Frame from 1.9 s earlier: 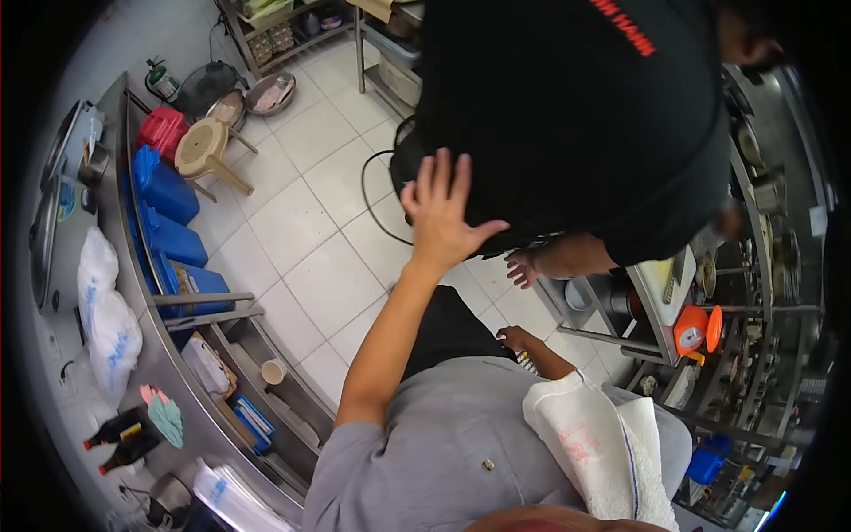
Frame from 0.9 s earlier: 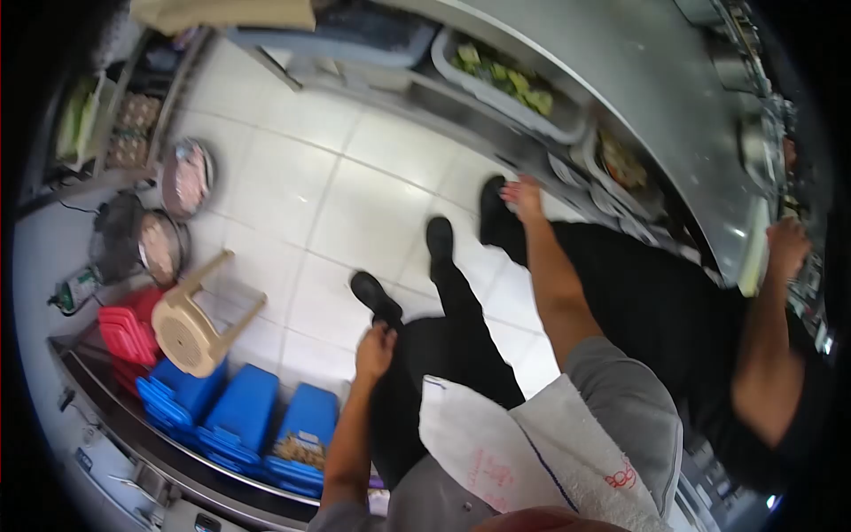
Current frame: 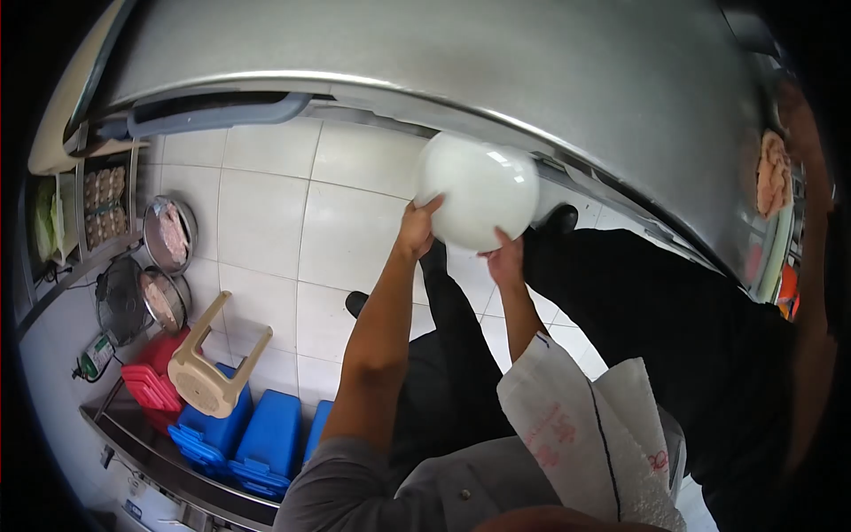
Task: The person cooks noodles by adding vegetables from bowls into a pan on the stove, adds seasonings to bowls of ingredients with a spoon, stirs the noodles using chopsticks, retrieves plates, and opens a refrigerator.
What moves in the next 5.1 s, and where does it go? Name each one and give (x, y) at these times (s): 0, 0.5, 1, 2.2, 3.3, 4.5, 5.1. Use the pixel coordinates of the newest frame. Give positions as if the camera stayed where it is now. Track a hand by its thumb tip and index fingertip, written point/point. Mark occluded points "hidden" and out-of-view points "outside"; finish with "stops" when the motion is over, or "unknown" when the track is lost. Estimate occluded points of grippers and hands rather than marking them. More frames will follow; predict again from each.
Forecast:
white round plate: (477, 190) (336, 323) (326, 349) (645, 334) (750, 346) (774, 327) (782, 303)
white round plate: hidden hidden (510, 191) (600, 446) (715, 394) (767, 355) (780, 321)
left hand: (436, 200)/(432, 195) (329, 359)/(323, 347) (325, 397)/(317, 381) (654, 362)/(649, 358) (755, 354)/(755, 349) (783, 336)/(783, 332) (787, 312)/(787, 309)
right hand: (498, 224)/(501, 209) (540, 130)/(535, 123) (512, 232)/(526, 218) (591, 458)/(594, 453) (710, 405)/(710, 406) (765, 363)/(764, 363) (779, 328)/(780, 327)

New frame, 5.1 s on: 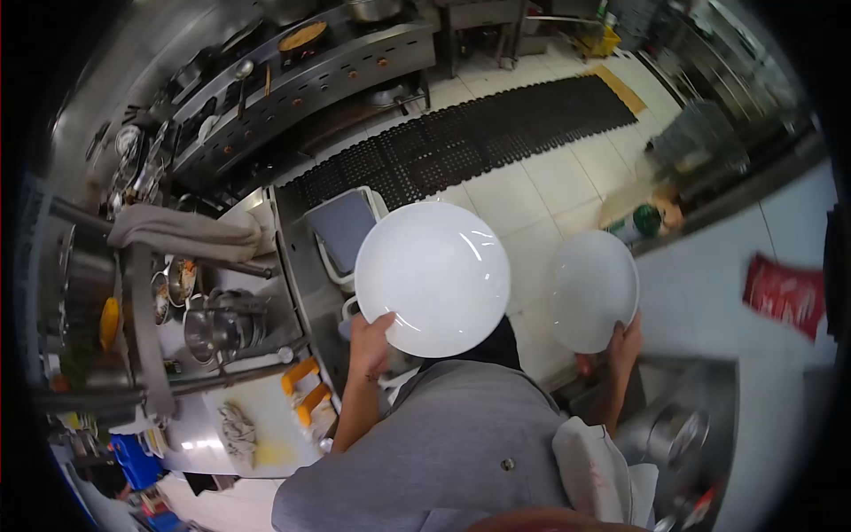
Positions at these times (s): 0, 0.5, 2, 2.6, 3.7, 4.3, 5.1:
white round plate: (432, 279) (371, 127) hidden (191, 227) stops
white round plate: (594, 291) (515, 116) (197, 216) (209, 231) (182, 254) (171, 288) (167, 287)
steel bowl of vegetables with white seasoning: (160, 298) (160, 298) (160, 298) (157, 310) (132, 317) stops
steel bowl of vegetables with carrot strips: (182, 281) (182, 281) (182, 281) (182, 281) (168, 299) (146, 325) (146, 325)
left hand: (393, 314)/(393, 300) (354, 146)/(354, 147) (212, 187)/(224, 202) (202, 191)/(214, 201) (181, 225)/(190, 238) (184, 243)/(191, 253) (234, 234)/(245, 229)
right hand: (620, 325)/(631, 304) (543, 114)/(543, 101) (178, 199)/(185, 216) (152, 295)/(158, 298) (156, 292)/(158, 300) (165, 279)/(167, 287) (191, 176)/(189, 182)

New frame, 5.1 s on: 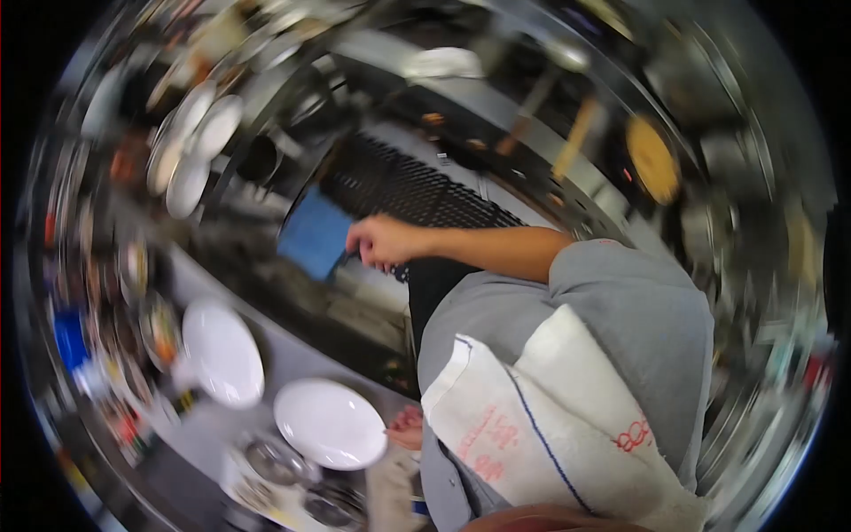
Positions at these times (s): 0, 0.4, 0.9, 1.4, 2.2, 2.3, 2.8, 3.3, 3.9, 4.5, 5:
long wooden chopstick: (573, 138) (573, 138) (597, 135) (656, 164) (642, 115) (634, 116) (637, 128) (654, 123) (667, 132) (658, 127) (647, 145)
long wooden chopstick: (578, 140) (578, 140) (603, 138) (663, 168) (725, 234) (716, 230) (691, 222) (735, 213) (736, 190) (701, 214) (732, 214)
left hand: (374, 424)/(385, 413) (426, 281)/(433, 295) (568, 157)/(562, 163) (664, 176)/(662, 189) (646, 120)/(637, 114) (642, 123)/(632, 118) (644, 134)/(633, 132) (656, 126)/(643, 122) (669, 136)/(661, 132) (652, 127)/(640, 126) (641, 147)/(635, 145)
right hand: (367, 259)/(352, 250) (572, 204)/(569, 200) (569, 161)/(562, 166) (667, 192)/(661, 175) (716, 213)/(714, 215) (707, 211)/(706, 213) (685, 197)/(682, 199) (725, 190)/(726, 194) (728, 173)/(728, 172) (697, 205)/(697, 205) (722, 193)/(721, 193)

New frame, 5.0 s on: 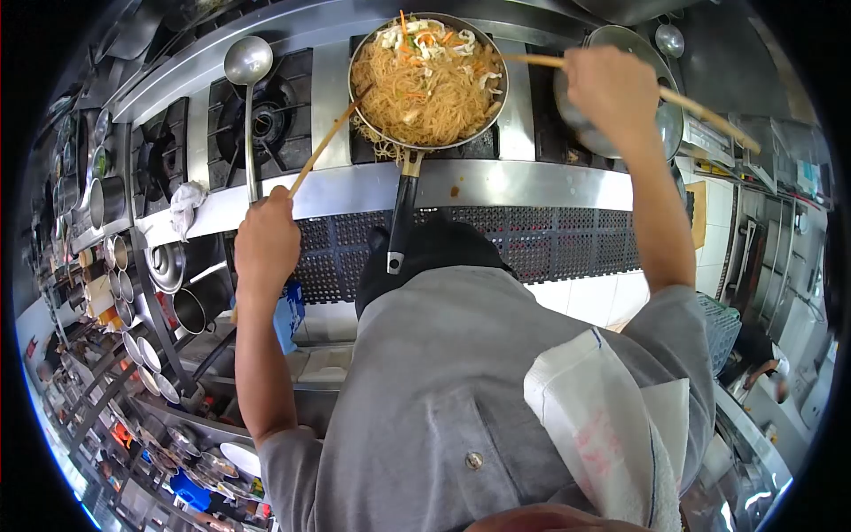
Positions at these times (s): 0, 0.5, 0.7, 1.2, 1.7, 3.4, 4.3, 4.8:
long wooden chopstick: (295, 186) (341, 156) (333, 151) (292, 145) (322, 139) (332, 188) (299, 161) (320, 142)
long wooden chopstick: (632, 82) (560, 54) (574, 58) (607, 101) (570, 124) (406, 19) (613, 26) (576, 112)
left hand: (287, 205)/(287, 203) (344, 151)/(342, 155) (332, 153)/(333, 157) (306, 126)/(305, 127) (323, 142)/(321, 148) (335, 191)/(334, 193) (304, 165)/(300, 167) (323, 141)/(327, 143)
right hand: (571, 66)/(573, 66) (521, 59)/(523, 56) (539, 56)/(542, 55) (571, 100)/(574, 97) (533, 108)/(533, 111) outside (569, 41)/(575, 41) (533, 95)/(537, 97)

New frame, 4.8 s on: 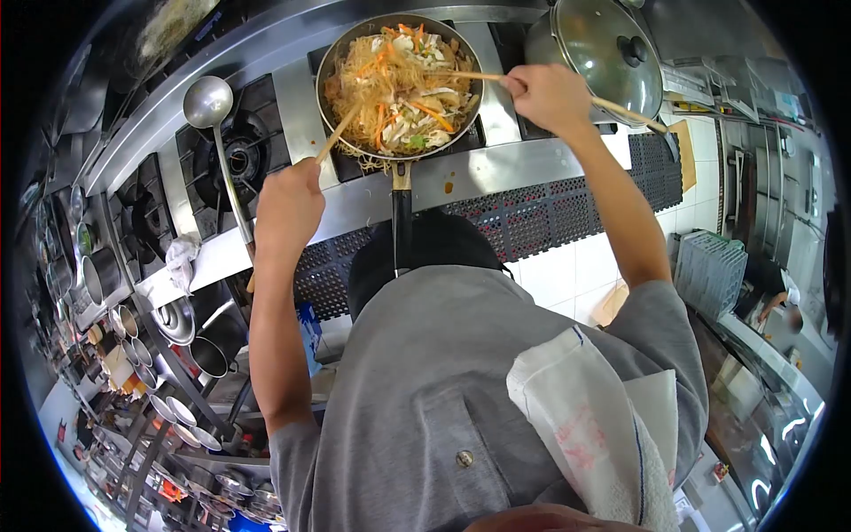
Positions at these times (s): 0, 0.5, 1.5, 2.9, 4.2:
long wooden chopstick: (558, 92) (561, 39) (587, 82) (550, 116) (579, 83)
left hand: (308, 176)/(313, 176) (294, 167)/(292, 172) (308, 181)/(304, 188) (315, 172)/(313, 176) (315, 169)/(313, 174)
right hand: (512, 82)/(516, 83) (516, 47)/(521, 41) (532, 90)/(535, 84) (500, 107)/(506, 108) (537, 78)/(541, 80)

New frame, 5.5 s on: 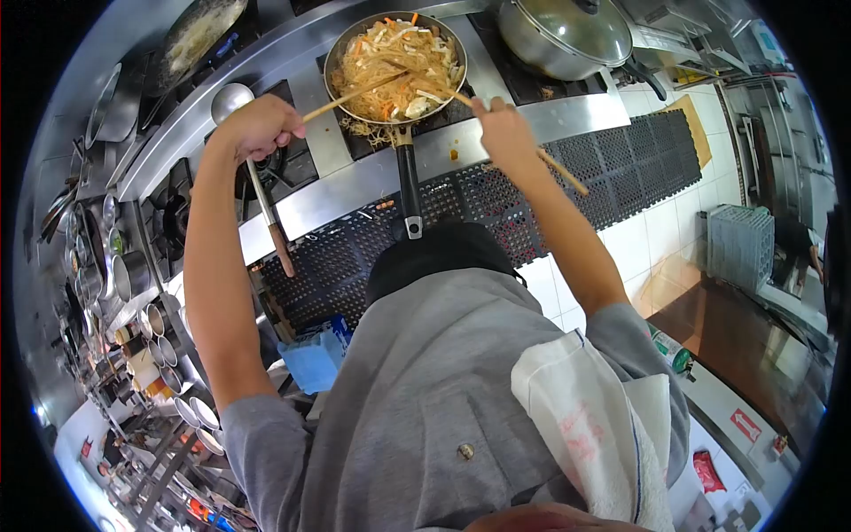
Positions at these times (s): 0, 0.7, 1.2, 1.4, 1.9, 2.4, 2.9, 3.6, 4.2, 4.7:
long wooden chopstick: (319, 112) (372, 182) (279, 183) (198, 232) (133, 152) (138, 121) (138, 121) (138, 121) hidden hidden
long wooden chopstick: (495, 120) (509, 146) (344, 167) (198, 223) (133, 151) (133, 126) (133, 126) (133, 126) hidden hidden
left hand: (296, 124)/(295, 136) (370, 242)/(368, 236) (295, 223)/(306, 217) (210, 250)/(214, 240) (132, 148)/(132, 154) (113, 177)/(111, 181) (268, 310)/(268, 310) (344, 420)/(349, 418) (317, 500)/(317, 496) outside
right hand: (487, 121)/(480, 102) (533, 185)/(529, 158) (340, 190)/(341, 176) (205, 242)/(206, 231) (231, 234)/(237, 221) (273, 225)/(287, 216) (300, 228)/(308, 222) (256, 338)/(249, 338) (274, 384)/(268, 386) (274, 435)/(273, 437)

